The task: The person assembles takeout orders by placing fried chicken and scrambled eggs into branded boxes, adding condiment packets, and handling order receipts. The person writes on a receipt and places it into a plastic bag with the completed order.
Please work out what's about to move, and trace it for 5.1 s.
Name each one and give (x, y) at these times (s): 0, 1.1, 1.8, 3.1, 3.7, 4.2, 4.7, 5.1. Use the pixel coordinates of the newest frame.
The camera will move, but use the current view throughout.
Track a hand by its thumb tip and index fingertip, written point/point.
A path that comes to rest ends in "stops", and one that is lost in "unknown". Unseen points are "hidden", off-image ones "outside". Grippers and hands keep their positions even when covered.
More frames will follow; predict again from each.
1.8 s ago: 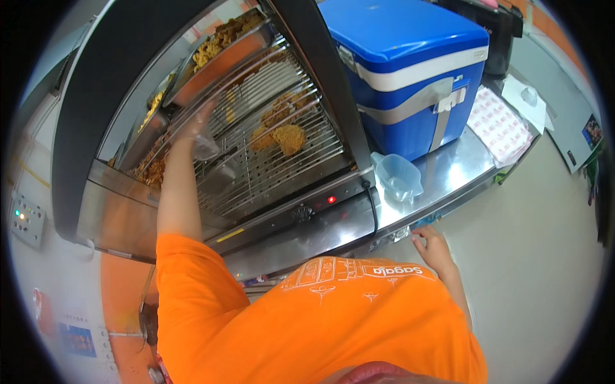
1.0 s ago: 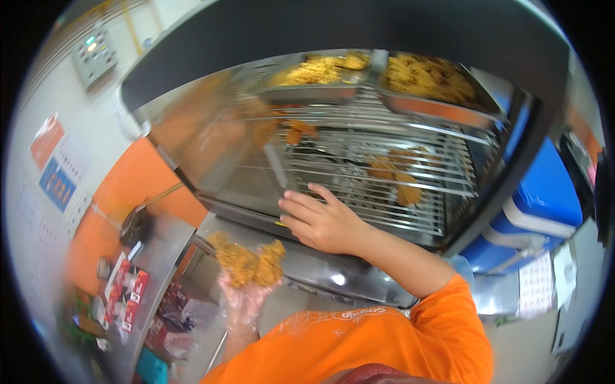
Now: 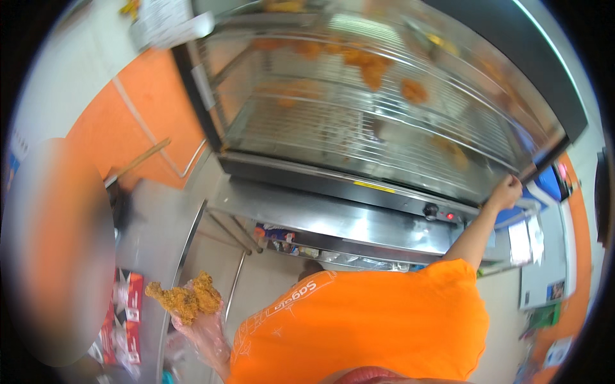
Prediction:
fried chicken drumstick: (174, 300) (102, 312) (103, 291) (109, 193) (113, 201) stops
small fried chicken piece: (205, 294) (117, 295) (116, 280) (100, 215) stops
wire strainer with wooden handle: (111, 180) (83, 207) (73, 260) (81, 263) stops
black stone pestle: hidden (105, 196) (105, 196) (131, 163) (107, 174) (100, 191) (91, 186) (96, 175)
left hand: (171, 312)/(180, 287) (99, 316)/(100, 314) (100, 293)/(107, 295) (114, 196)/(104, 207) (104, 197)/(100, 212) (55, 250)/(51, 235) (99, 345)/(91, 333) (96, 336)/(92, 328)
right hand: (509, 174)/(514, 176) (142, 167)/(143, 161) (108, 197)/(104, 193) (144, 171)/(146, 166) (126, 179)/(117, 166) (116, 187)/(101, 183) (106, 187)/(92, 174) (111, 178)/(98, 164)

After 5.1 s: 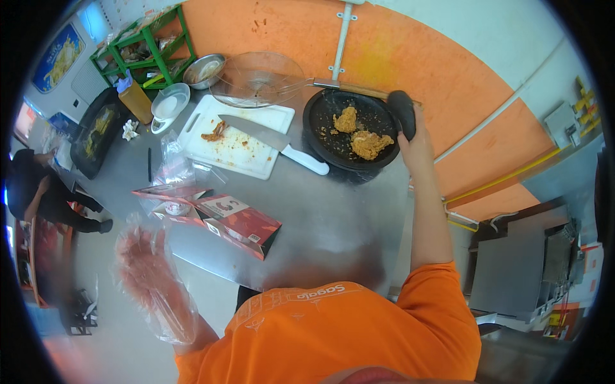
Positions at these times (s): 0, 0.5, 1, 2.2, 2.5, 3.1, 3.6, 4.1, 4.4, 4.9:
fried chicken drumstick: (369, 144) (369, 144) (384, 145) (213, 272) (260, 214) (277, 221) (276, 247) (278, 241) stops
black stone pestle: (403, 113) (367, 144) (416, 148) (374, 143) (374, 143) (374, 143) (374, 143) (374, 143) (374, 143) (369, 126)
red takeout box: (240, 224) (240, 224) (240, 224) (240, 224) (237, 221) (244, 228) (253, 230) (252, 231) stops
left hand: (120, 275)/(130, 243) (311, 195)/(302, 146) (394, 163)/(380, 134) (195, 254)/(204, 247) (271, 217)/(256, 204) (283, 229)/(262, 214) (267, 235)/(262, 222) (249, 238)/(241, 222) (253, 232)/(247, 221) (240, 250)/(234, 241)
right hand: (400, 135)/(417, 107) (376, 155)/(377, 123) (409, 162)/(431, 145) (289, 261)/(278, 249) (287, 235)/(279, 221) (297, 234)/(287, 222) (297, 236)/(291, 224) (295, 240)/(288, 226) (309, 224)/(301, 205) (367, 135)/(381, 119)

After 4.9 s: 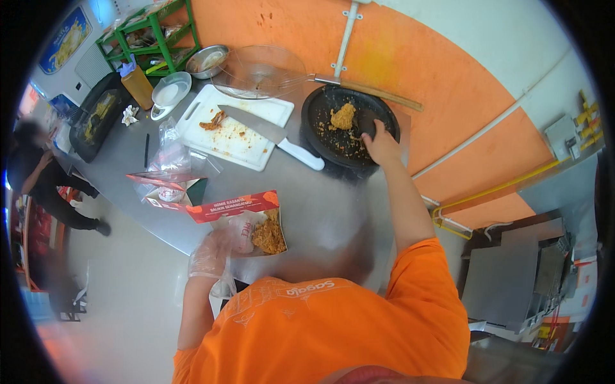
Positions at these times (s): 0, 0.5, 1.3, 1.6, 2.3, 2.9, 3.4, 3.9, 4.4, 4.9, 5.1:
small fried chicken piece: (343, 117) (343, 117) (343, 117) (343, 117) (343, 117) (343, 117) (336, 113) (332, 107) (141, 204) (169, 179) (181, 175)
black stone pestle: (368, 124) (351, 106) (334, 109) (338, 85) (339, 88) (387, 121) (390, 130) (387, 129) (379, 139) stops
red takeout box: (245, 227) (244, 229) (257, 224) stops
red takeout box: (169, 190) (169, 190) (169, 190) (169, 190) (169, 190) (169, 190) (169, 190) (169, 190) (169, 190) (174, 176) (180, 170)
left hand: (229, 241)/(224, 231) (215, 246)/(218, 232) (190, 247)/(201, 233) (174, 248)/(183, 240) (163, 260)/(168, 255) (266, 179)/(289, 120) (323, 131)/(351, 109) (331, 121)/(343, 102) (135, 198)/(137, 173) (181, 181)/(172, 164) (190, 181)/(184, 162)
right hand: (365, 132)/(380, 118) (356, 116)/(364, 99) (340, 121)/(343, 101) (342, 101)/(351, 79) (342, 98)/(352, 78) (382, 137)/(390, 115) (381, 146)/(384, 127) (382, 151)/(379, 130) (327, 167)/(319, 155) (208, 200)/(209, 188) (211, 189)/(214, 179)

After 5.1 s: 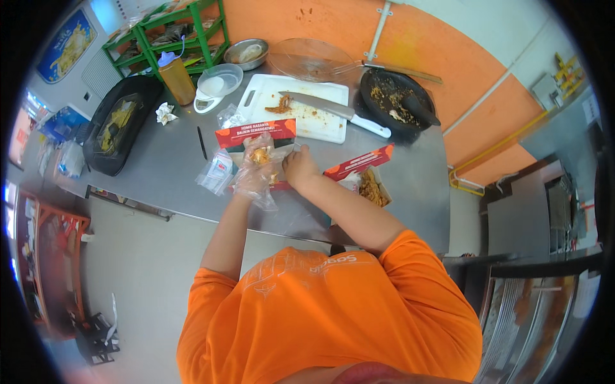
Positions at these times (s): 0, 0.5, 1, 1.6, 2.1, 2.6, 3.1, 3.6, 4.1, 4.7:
small fried chicken piece: (262, 158) (289, 159) (307, 159) stops
red takeout box: (259, 154) (265, 151) (274, 152) (274, 148) (312, 151) stops
small scrap of chicken: (396, 116) (396, 116) (396, 116) (396, 116) (396, 116) (392, 116) (299, 125) (322, 151) hidden hidden
left hand: (275, 163)/(266, 145) (296, 179)/(294, 152) (260, 167)/(254, 156) (261, 163)/(256, 152) (405, 109)/(403, 99) (394, 115)/(389, 115) (304, 127)/(298, 122) (286, 175)/(281, 162) (383, 211)/(389, 206) (431, 288)/(435, 277)
right hand: (292, 170)/(289, 162) (309, 166)/(309, 170) (312, 160)/(311, 162) (296, 182)/(295, 176) (435, 240)/(432, 229) (449, 228)/(448, 220) (443, 216)/(442, 207) (402, 250)/(400, 237) (384, 235)/(387, 232) (463, 296)/(463, 300)

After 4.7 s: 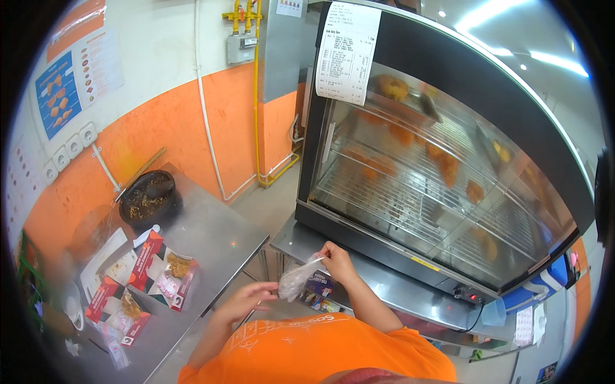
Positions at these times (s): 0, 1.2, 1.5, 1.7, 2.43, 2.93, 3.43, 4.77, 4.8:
white paper receipt: (347, 54) (283, 112) (131, 325) outside hidden hidden hidden hidden hidden
left hand: (269, 294)/(271, 280) (271, 308)/(259, 295) (145, 383)/(144, 328) outside unknown
right hand: (318, 254)/(323, 255) (291, 95)/(314, 53) (140, 314)/(110, 302) outside/(102, 382) unknown

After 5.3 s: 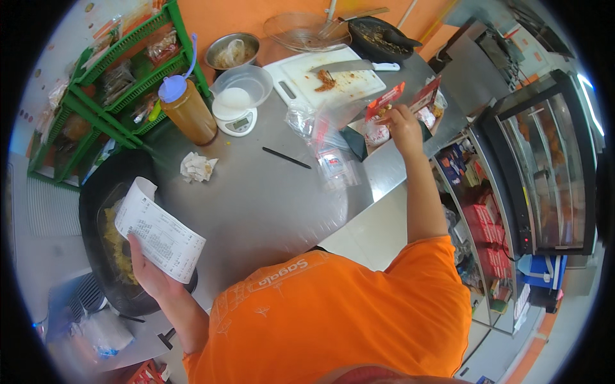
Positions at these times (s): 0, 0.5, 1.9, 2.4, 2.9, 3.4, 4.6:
white paper receipt: (161, 233) (150, 283) (105, 205) (305, 95) (303, 161) (261, 234) (165, 332)
clear packet of red sauce: hidden hidden outside (482, 108) (424, 97) hidden hidden
left hand: (132, 238)/(143, 216) (130, 298)/(132, 274) (83, 224)/(89, 183) (262, 94)/(289, 64) (284, 160)/(284, 143) (239, 249)/(238, 225) (158, 346)/(159, 334)
right hand: (389, 121)/(387, 118) (325, 84)/(315, 75) outside (494, 101)/(492, 100) (429, 101)/(428, 96) (428, 123)/(424, 124) (168, 95)/(170, 91)

